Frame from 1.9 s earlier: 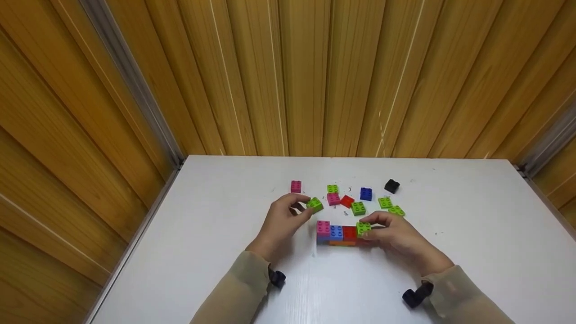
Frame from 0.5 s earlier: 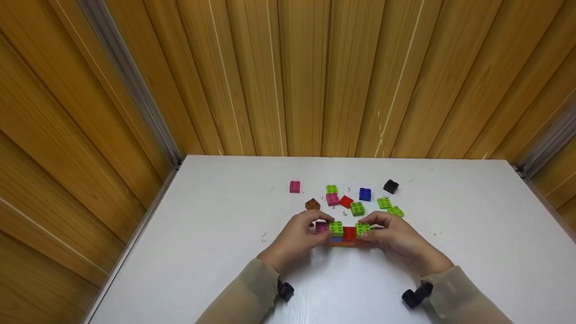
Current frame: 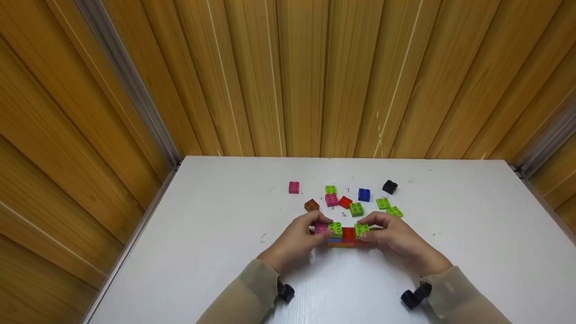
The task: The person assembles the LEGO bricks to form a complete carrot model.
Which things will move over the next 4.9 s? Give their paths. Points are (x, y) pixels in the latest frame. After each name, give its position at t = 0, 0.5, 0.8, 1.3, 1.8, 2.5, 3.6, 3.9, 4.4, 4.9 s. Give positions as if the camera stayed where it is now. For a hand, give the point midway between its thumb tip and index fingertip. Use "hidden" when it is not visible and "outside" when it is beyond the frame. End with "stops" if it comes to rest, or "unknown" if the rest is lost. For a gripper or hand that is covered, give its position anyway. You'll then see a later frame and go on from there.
lime green LEGO brick: (356, 209) (356, 209) (356, 209) (356, 209) (356, 209) (357, 210) (353, 212) (349, 219) (347, 225) (349, 229)
right hand: (362, 234) (363, 233) (363, 234) (365, 224) (364, 201) (360, 214) (355, 214) (351, 223) (349, 229) (348, 232)

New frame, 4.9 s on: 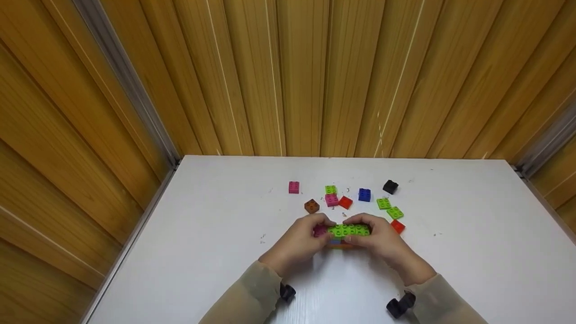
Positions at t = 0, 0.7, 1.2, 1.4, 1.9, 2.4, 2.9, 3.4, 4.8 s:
left hand: (340, 235) (340, 236) (339, 236) (339, 235) (340, 236) (340, 235) (339, 231) (312, 199) (320, 207)

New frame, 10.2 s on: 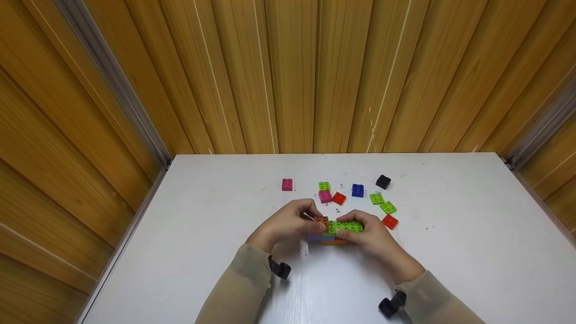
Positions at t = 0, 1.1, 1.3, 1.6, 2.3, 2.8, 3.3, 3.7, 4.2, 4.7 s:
black LEGO brick: (383, 182) (383, 182) (383, 182) (382, 182) (384, 182) (381, 184) (373, 196) (363, 208) (353, 219) (350, 222)
right hand: (341, 229) (396, 178) (397, 179) (391, 183) (393, 183) (390, 184) (382, 197) (371, 208) (361, 219) (357, 222)

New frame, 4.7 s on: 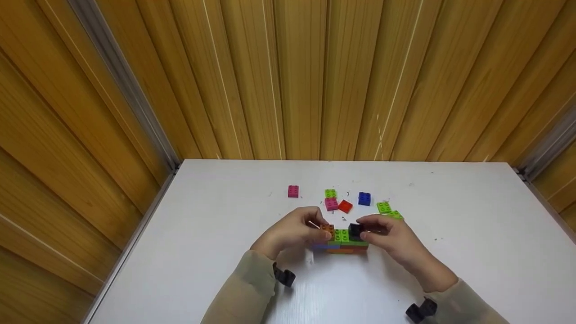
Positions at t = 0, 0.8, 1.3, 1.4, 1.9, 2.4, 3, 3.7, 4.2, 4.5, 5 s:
pink LEGO brick: (293, 192) (293, 192) (293, 192) (293, 192) (293, 192) (293, 192) (294, 192) (304, 197) (313, 201) (326, 212) (341, 225)
left hand: (333, 236) (334, 236) (333, 236) (333, 236) (318, 214) (295, 190) (299, 192) (310, 197) (320, 203) (334, 214) (349, 228)

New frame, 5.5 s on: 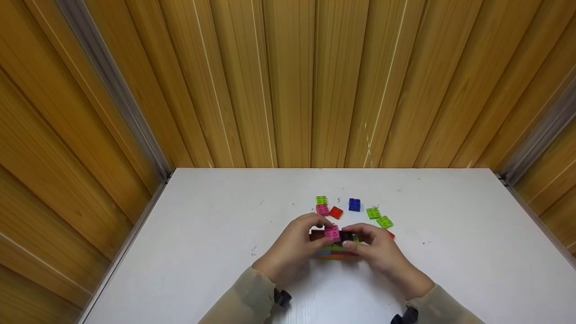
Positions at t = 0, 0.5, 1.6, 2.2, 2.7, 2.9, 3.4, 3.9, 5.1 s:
left hand: (340, 238) (340, 238) (340, 241) (341, 241) (341, 241) (341, 240) (341, 240) (340, 240) (326, 211)

